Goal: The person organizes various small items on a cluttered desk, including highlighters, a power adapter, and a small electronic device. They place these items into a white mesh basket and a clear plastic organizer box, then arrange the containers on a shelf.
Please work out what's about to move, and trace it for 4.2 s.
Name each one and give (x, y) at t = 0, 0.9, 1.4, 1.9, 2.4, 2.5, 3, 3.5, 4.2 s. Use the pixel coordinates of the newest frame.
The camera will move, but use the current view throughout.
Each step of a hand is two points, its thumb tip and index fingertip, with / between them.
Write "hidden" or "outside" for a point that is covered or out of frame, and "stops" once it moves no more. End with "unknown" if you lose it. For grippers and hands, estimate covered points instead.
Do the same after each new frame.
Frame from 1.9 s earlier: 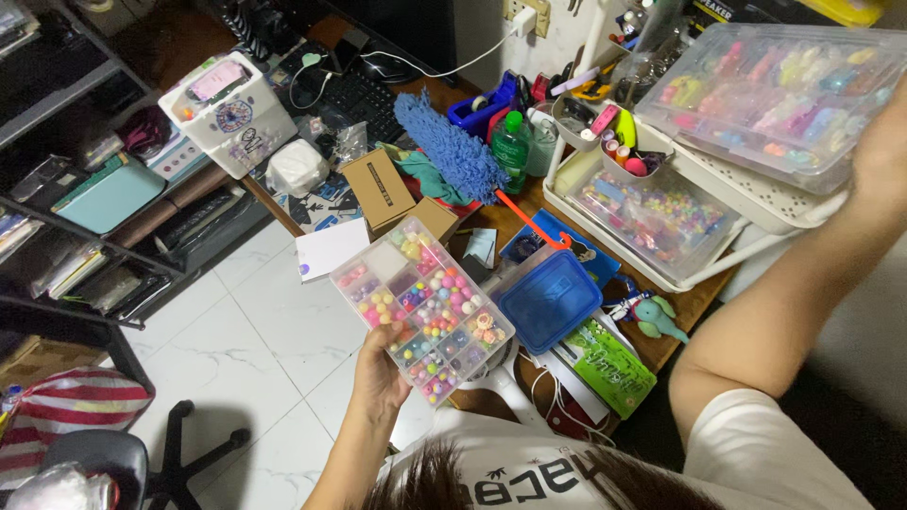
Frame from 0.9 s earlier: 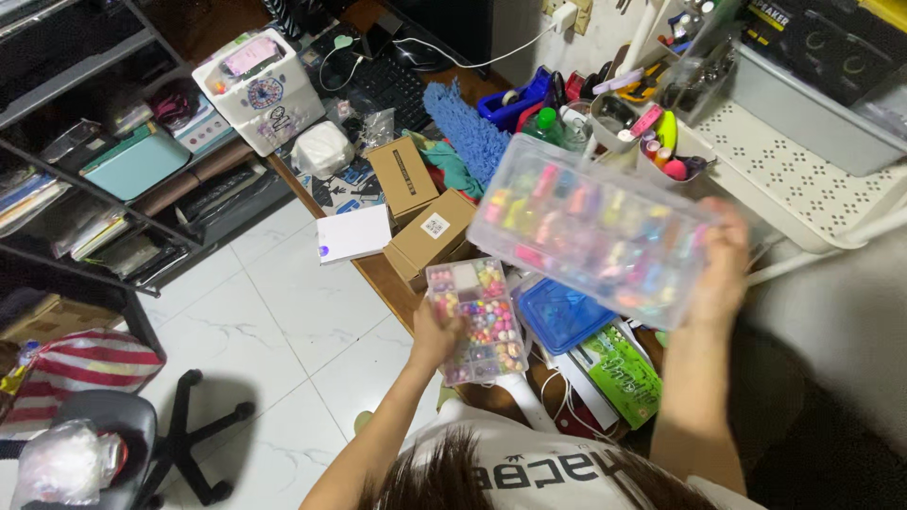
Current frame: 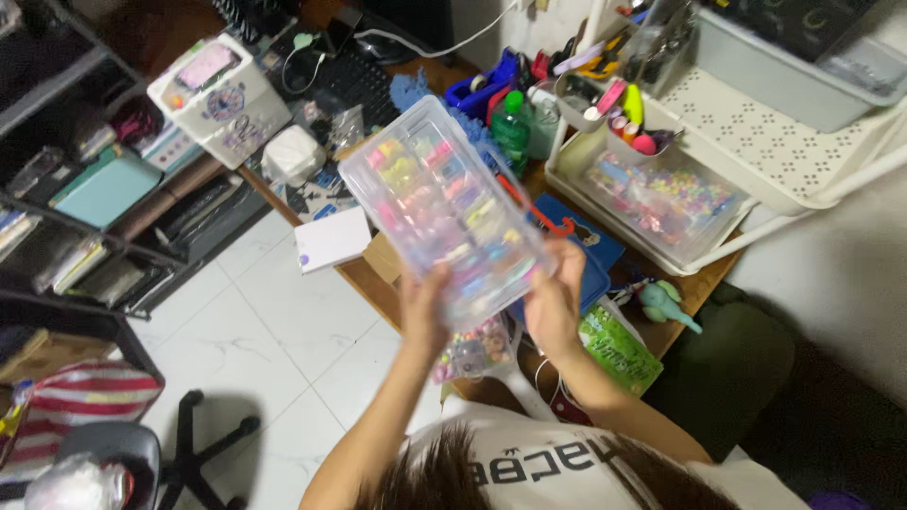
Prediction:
large clear compartment organizer box: (445, 210) (775, 96) (792, 101) (801, 92) (822, 93) (821, 96) (794, 119) (785, 124) (800, 108)
left hand: (442, 266)/(428, 235) (735, 191)/(838, 24) (748, 136)/(867, 96) (766, 144)/(877, 94) (749, 115)/(855, 52) (733, 131)/(852, 49) (743, 137)/(845, 77) (677, 78)/(730, 46) (685, 74)/(711, 65)
right hand: (537, 273)/(545, 243) (700, 166)/(766, 127) (751, 158)/(750, 140) (784, 151)/(741, 143) (866, 212)/(829, 204) outside outside outside (754, 181)/(782, 147)

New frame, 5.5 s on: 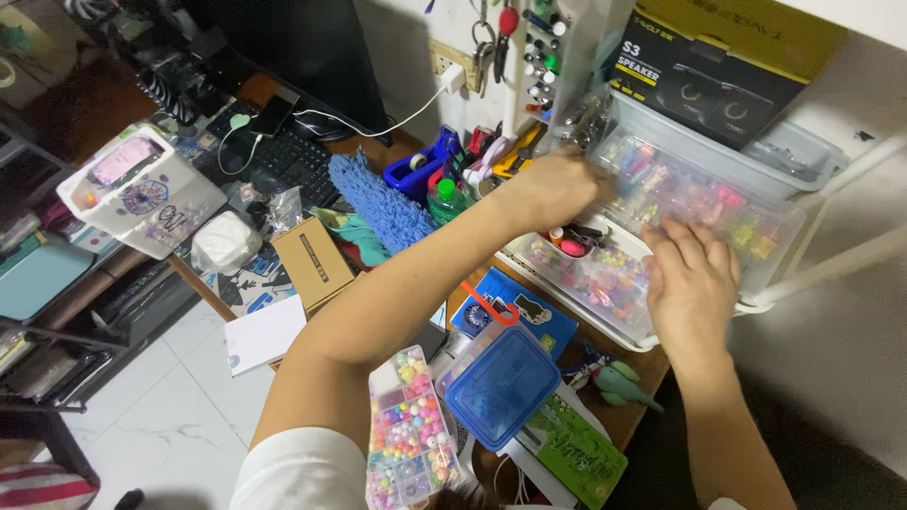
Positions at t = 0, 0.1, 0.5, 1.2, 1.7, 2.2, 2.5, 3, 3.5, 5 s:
large clear compartment organizer box: (692, 201) (691, 204) (686, 202) (593, 197) (593, 197) (593, 197) (593, 197) (593, 197) hidden hidden
small clear organizer box of colorful beads: (408, 429) (408, 429) (408, 429) (402, 419) (388, 402) (431, 361) (538, 247) (705, 205) (711, 195) (698, 181)
left hand: (593, 199)/(608, 194) (581, 186)/(599, 172) (576, 168)/(581, 156) (370, 399)/(355, 379) (368, 412)/(373, 408) (384, 391)/(393, 360) (482, 266)/(489, 250) (660, 200)/(678, 228) (607, 212)/(635, 183) (595, 186)/(612, 169)
right hand: (647, 259)/(647, 229) (651, 254)/(649, 228) (655, 259)/(657, 237) (431, 374)/(437, 351) (410, 379)/(414, 337) (488, 358)/(477, 315) (661, 351)/(601, 266) (740, 289)/(702, 279) (681, 260)/(679, 235) (670, 229)/(686, 210)

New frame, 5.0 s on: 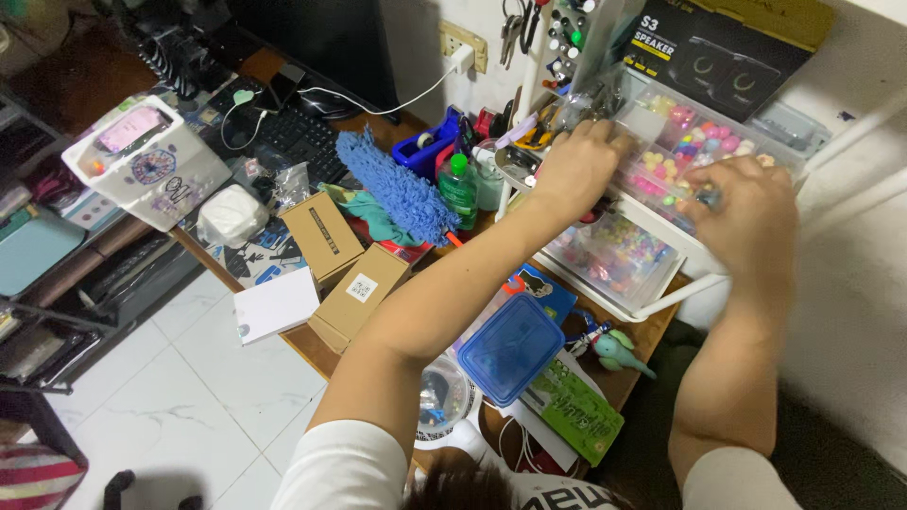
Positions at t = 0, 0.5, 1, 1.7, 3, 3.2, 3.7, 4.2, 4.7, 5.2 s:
small clear organizer box of colorful beads: (701, 159) (679, 159) (678, 174) stops
stack of clear tubs with a blue lid: (507, 347) (507, 347) (507, 347) (514, 357) (733, 77) (738, 69) (739, 65) (796, 92) (825, 108) (841, 105)
left hand: (605, 162)/(621, 145) (637, 182)/(650, 167) (429, 262)/(429, 241) (489, 362)/(459, 347) (658, 73)/(636, 100) (650, 148)/(635, 72) (646, 163)/(638, 79) (694, 201)/(685, 113) (692, 192)/(722, 108) (734, 199)/(734, 110)
right hand: (677, 202)/(693, 184) (734, 71)/(781, 38) (656, 236)/(672, 211) (555, 329)/(546, 332) (807, 99)/(779, 70) (812, 94)/(804, 61) (799, 93)/(820, 50) (847, 131)/(894, 91) (704, 212)/(816, 153) (790, 222)/(875, 151)

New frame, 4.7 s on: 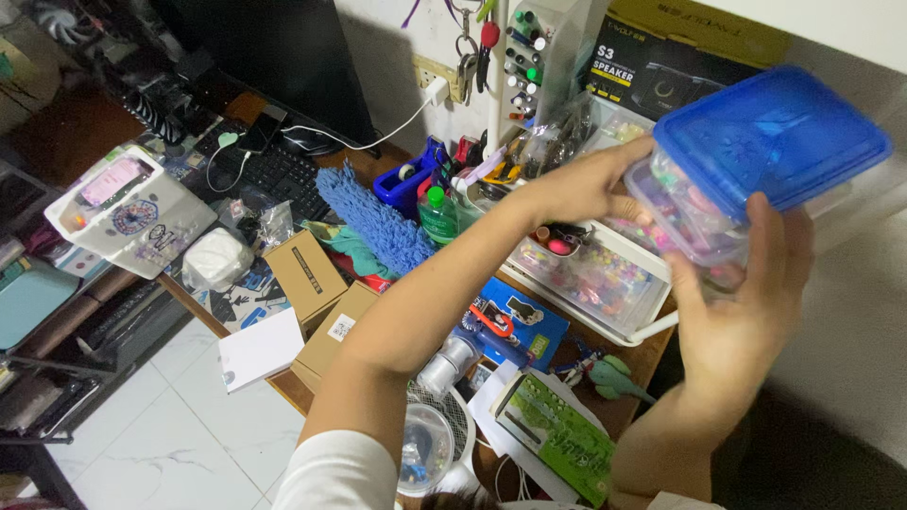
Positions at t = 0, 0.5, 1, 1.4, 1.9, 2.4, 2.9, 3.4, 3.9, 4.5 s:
stack of clear tubs with a blue lid: (762, 153) (783, 145) (778, 141) (794, 125) (799, 120) (800, 129) (776, 147) (781, 147) (783, 133) (767, 120)
yellow and black speaker box: (673, 60) (673, 60) (673, 60) (673, 60) (673, 60) (689, 58) (670, 46) (670, 40) (670, 28) (662, 40)
left hand: (653, 226)/(676, 143) (696, 231)/(689, 144) (686, 229)/(669, 140) (708, 212)/(693, 131) (717, 203)/(699, 128) (646, 63)/(702, 12) (621, 71)/(640, 28) (617, 55)/(647, 14) (632, 29)/outside (623, 42)/outside
right hand: (659, 252)/(757, 197) (747, 257)/(819, 190) (879, 249)/(899, 232) (861, 159)/(841, 166) (865, 108)/(849, 117) (872, 101)/(860, 106) (879, 97)/(871, 100) (883, 104)/(876, 105) (865, 119)/(864, 116) (847, 131)/(850, 124)

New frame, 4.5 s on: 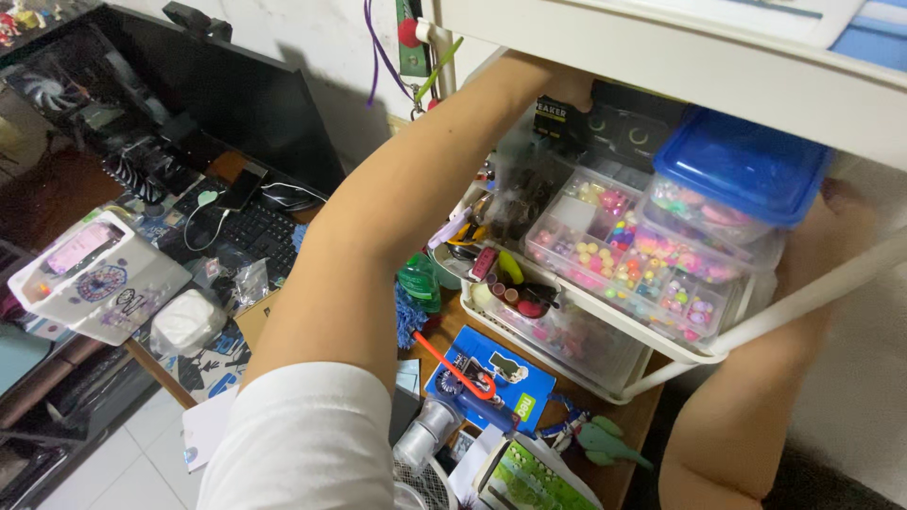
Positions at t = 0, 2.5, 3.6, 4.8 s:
stack of clear tubs with a blue lid: (734, 177) hidden (677, 208) (677, 208)
yellow and black speaker box: (607, 125) outside outside outside
small black rectangular device: hidden (334, 460) (480, 322) (586, 149)
left hand: (585, 106)/(608, 60) outside outside/(246, 491) outside/(282, 476)
right hand: (814, 189)/(816, 181) (623, 369)/(637, 355) (539, 324)/(530, 247) (602, 148)/(606, 133)

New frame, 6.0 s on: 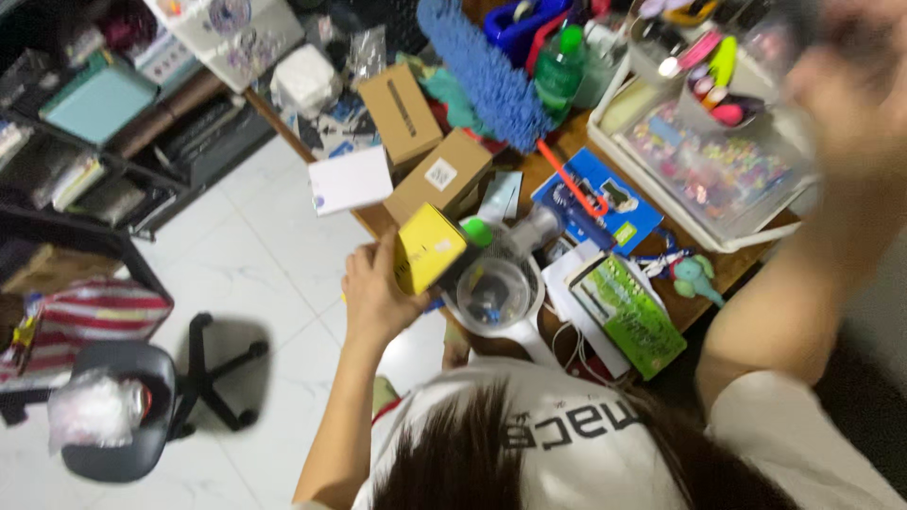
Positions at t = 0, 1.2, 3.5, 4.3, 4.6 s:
yellow and black speaker box: (425, 252) (469, 233) (438, 251) stops
flat glossy black case: hidden (589, 204) (538, 274) hidden hidden
small clear plastic bag: hidden (546, 230) (483, 235) (457, 261) (443, 264)
left hand: (434, 295)/(393, 228) (480, 269)/(454, 207) (463, 232)/(470, 232) (448, 287)/(456, 277) (446, 299)/(431, 289)
right hand: (754, 122)/(783, 80) (641, 192)/(595, 170) (810, 85)/(821, 69) (473, 250)/(471, 213) (456, 268)/(453, 234)

